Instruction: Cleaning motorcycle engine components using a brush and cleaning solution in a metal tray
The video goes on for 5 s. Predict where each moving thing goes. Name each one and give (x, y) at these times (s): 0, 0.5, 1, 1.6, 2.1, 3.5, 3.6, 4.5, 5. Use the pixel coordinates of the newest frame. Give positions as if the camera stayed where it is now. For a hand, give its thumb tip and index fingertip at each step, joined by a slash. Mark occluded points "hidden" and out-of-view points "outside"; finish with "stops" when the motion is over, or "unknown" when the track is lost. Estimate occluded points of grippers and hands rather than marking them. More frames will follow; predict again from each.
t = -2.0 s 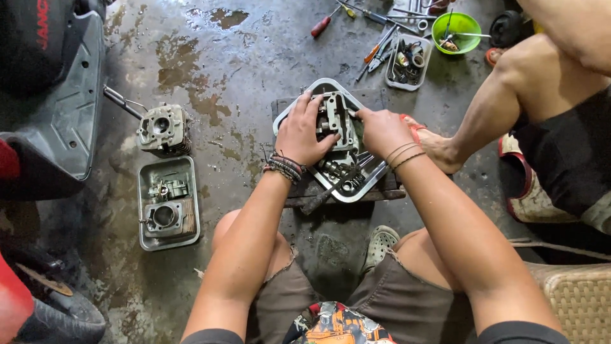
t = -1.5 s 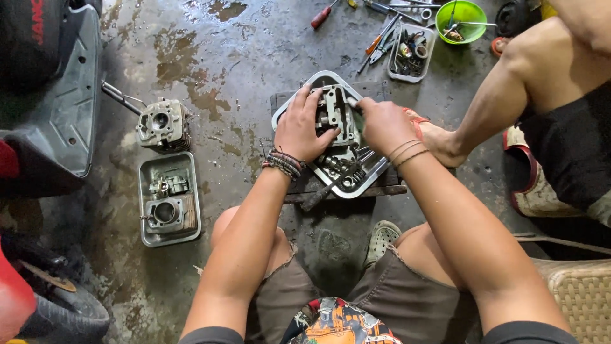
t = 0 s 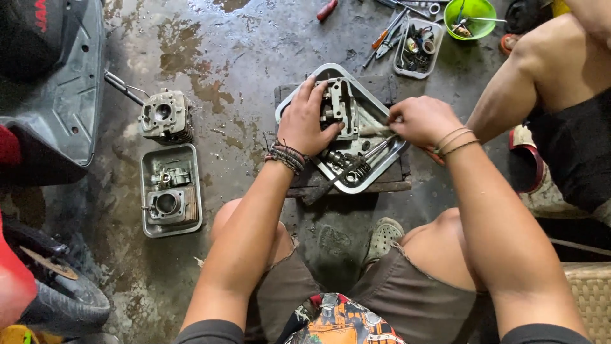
flat wooden-handled cleaning brush: (380, 129) (378, 127) (379, 134) (377, 132) (377, 132) (384, 118) (384, 111) (384, 122) (379, 129)
left hand: (341, 127)/(325, 82) (341, 126)/(326, 81) (334, 122)/(318, 83) (323, 125)/(317, 87) (324, 126)/(318, 87) (305, 107)/(293, 71) (305, 107)/(294, 73) (324, 130)/(310, 82) (335, 131)/(312, 80)
right hand: (393, 124)/(389, 124) (391, 123)/(389, 123) (393, 126)/(390, 129) (391, 128)/(387, 128) (386, 125)/(384, 127) (402, 117)/(398, 116) (402, 112)/(397, 110) (395, 122)/(393, 121) (402, 122)/(397, 120)

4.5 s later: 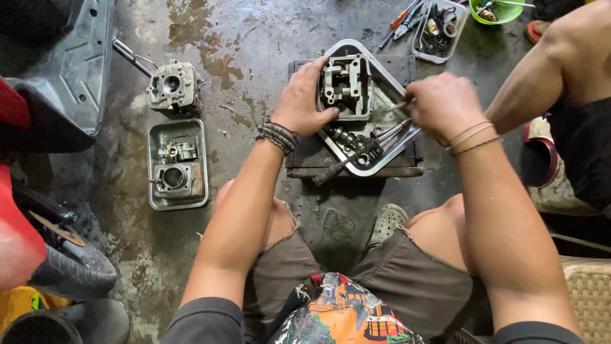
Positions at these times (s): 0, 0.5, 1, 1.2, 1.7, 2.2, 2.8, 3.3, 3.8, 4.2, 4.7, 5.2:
gray metal cylinder head with rocker mounts: (345, 88) (344, 88) (346, 87) (344, 86) (344, 86) (348, 78) (335, 79) (328, 78) (322, 76) (320, 80) (308, 70) (308, 73)
flat wooden-handled cleaning brush: (401, 104) (395, 111) (382, 114) (392, 114) (388, 112) (412, 97) (378, 77) (383, 83) (385, 69) (370, 75) (343, 84) (335, 102)
left hand: (339, 109)/(327, 57) (349, 111)/(328, 56) (342, 112)/(328, 58) (349, 110)/(326, 59) (348, 107)/(325, 60) (358, 91)/(327, 58) (336, 60)/(321, 73) (317, 64)/(305, 76) (292, 62)/(297, 83) (296, 61)/(296, 82) (275, 64)/(272, 83) (279, 62)/(271, 83)
right hand: (412, 104)/(410, 103) (420, 104)/(414, 103) (390, 120)/(388, 115) (414, 107)/(413, 108) (399, 105)/(399, 106) (426, 97)/(429, 101) (392, 87)/(390, 78) (400, 79)/(402, 78) (404, 71)/(408, 66) (386, 73)/(390, 70) (357, 89)/(358, 85) (349, 103)/(350, 103)

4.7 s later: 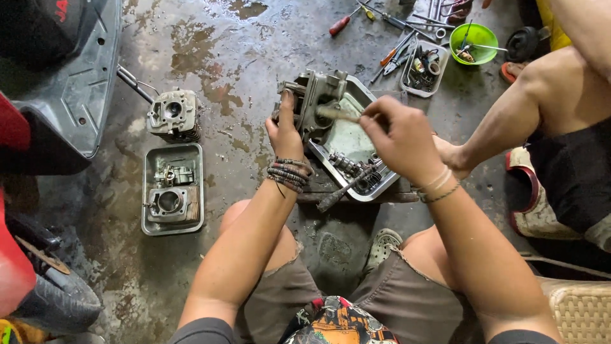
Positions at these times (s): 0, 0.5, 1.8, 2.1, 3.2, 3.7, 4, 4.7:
flat wooden-handled cleaning brush: (347, 117) (339, 132) (347, 131) (340, 132) (351, 122) (369, 110) (365, 125) (356, 131)
left hand: (285, 97)/(278, 113) (288, 96)/(276, 113) (283, 93)/(271, 109) (285, 98)/(271, 110) (285, 95)/(272, 107) (276, 100)/(267, 111) (306, 98)/(280, 98) (324, 107)/(292, 98)
right hand: (361, 121)/(361, 118) (353, 134)/(353, 133) (361, 132)/(366, 140) (354, 137)/(361, 141) (370, 124)/(378, 125) (388, 111)/(392, 116) (382, 127)/(389, 131) (369, 137)/(377, 141)

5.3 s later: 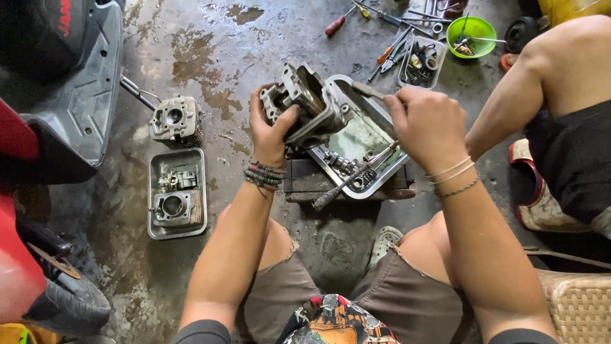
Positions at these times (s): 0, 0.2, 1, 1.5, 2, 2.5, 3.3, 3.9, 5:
gray metal cylinder head with rocker mounts: (305, 107) (303, 110) (319, 130) (312, 134) (313, 131) (326, 131) (322, 128) (340, 136) (321, 161)
flat wooden-handled cleaning brush: (375, 94) (365, 110) (359, 99) (371, 97) (366, 101) (387, 87) (386, 97) (406, 89) (340, 129)
left hand: (296, 106)/(274, 87) (292, 116)/(271, 87) (327, 163)/(303, 105) (315, 165)/(295, 104) (323, 164)/(297, 108) (347, 173)/(319, 127) (316, 140)/(276, 88) (342, 182)/(318, 106) (330, 189)/(311, 124)
right hand: (390, 99)/(399, 110) (382, 115)/(390, 130) (366, 105)/(378, 114) (384, 99)/(391, 110) (379, 103)/(388, 116) (376, 101)/(371, 112) (351, 135)/(378, 122) (369, 143)/(392, 111) (348, 126)/(373, 133)

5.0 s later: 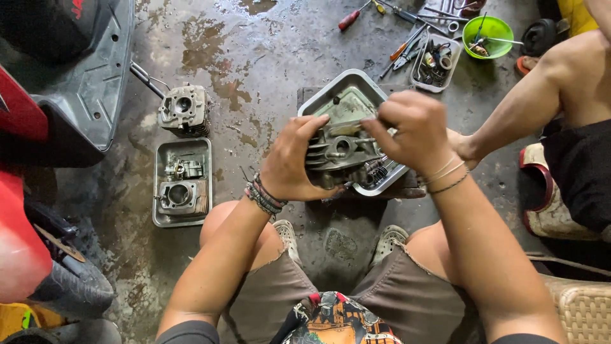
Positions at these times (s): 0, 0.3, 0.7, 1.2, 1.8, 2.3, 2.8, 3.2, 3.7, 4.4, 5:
gray metal cylinder head with rocker mounts: (336, 156) (333, 150) (324, 141) (315, 129) (316, 130) (308, 127) (313, 128) (309, 128) (307, 126) (303, 115) (289, 106)
flat wooden-handled cleaning brush: (355, 124) (396, 108) (393, 98) (382, 95) (358, 111) (340, 111) (335, 109) (346, 111) (360, 105) (367, 98) (322, 133)
left hand: (343, 184)/(328, 117) (341, 182)/(313, 109) (335, 177)/(297, 102) (327, 157)/(269, 80) (328, 138)/(287, 81) (321, 127)/(275, 84) (326, 128)/(282, 85) (327, 130)/(278, 83) (322, 126)/(272, 78) (276, 98)/(276, 90) (256, 116)/(251, 119)
right hand: (365, 121)/(389, 130) (405, 100)/(430, 116) (401, 92)/(422, 110) (393, 87)/(405, 117) (360, 103)/(401, 108) (337, 105)/(385, 115) (337, 106)/(378, 116) (346, 107)/(388, 117) (368, 100)/(398, 111) (376, 94)/(385, 122) (327, 129)/(355, 141)

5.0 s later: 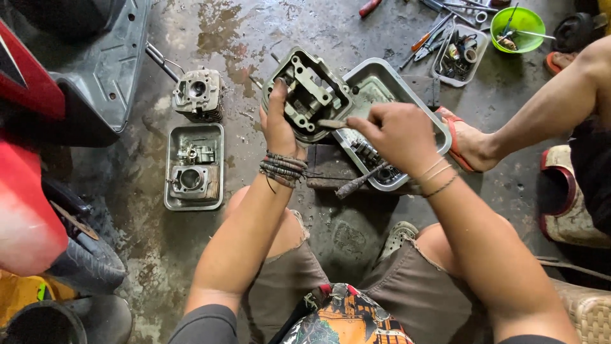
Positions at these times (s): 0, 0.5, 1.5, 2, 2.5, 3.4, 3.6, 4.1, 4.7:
gray metal cylinder head with rocker mounts: (307, 95) (298, 90) (287, 88) (287, 87) (292, 86) (343, 80) (364, 85) (385, 93) (385, 103)
flat wooden-handled cleaning brush: (341, 124) (344, 123) (342, 130) (335, 120) (338, 115) (409, 105) (438, 90) (424, 91) (410, 90)
left hand: (273, 103)/(266, 106) (271, 94)/(259, 107) (236, 78)/(267, 71) (235, 81)/(270, 77) (242, 80)/(278, 70) (299, 60)/(321, 62) (344, 62)/(330, 71) (378, 80)/(356, 94) (376, 86)/(348, 104)
right hand: (347, 120)/(375, 134) (352, 117)/(378, 132) (354, 126)/(379, 128) (345, 123)/(362, 139) (344, 117)/(355, 135) (418, 104)/(434, 123) (447, 87)/(443, 114) (400, 114)/(420, 101) (377, 129)/(422, 96)

